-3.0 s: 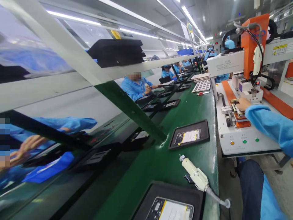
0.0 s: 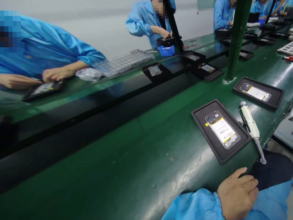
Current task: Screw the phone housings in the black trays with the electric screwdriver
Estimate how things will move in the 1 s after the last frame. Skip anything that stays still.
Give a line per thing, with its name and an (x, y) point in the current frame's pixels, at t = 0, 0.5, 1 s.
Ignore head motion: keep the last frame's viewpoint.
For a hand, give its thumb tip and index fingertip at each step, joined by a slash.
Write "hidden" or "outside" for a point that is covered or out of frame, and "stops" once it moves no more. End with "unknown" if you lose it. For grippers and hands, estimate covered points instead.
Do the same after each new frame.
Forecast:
left hand: (259, 199)/(258, 192) (221, 171)/(224, 158) (221, 170)/(225, 159)

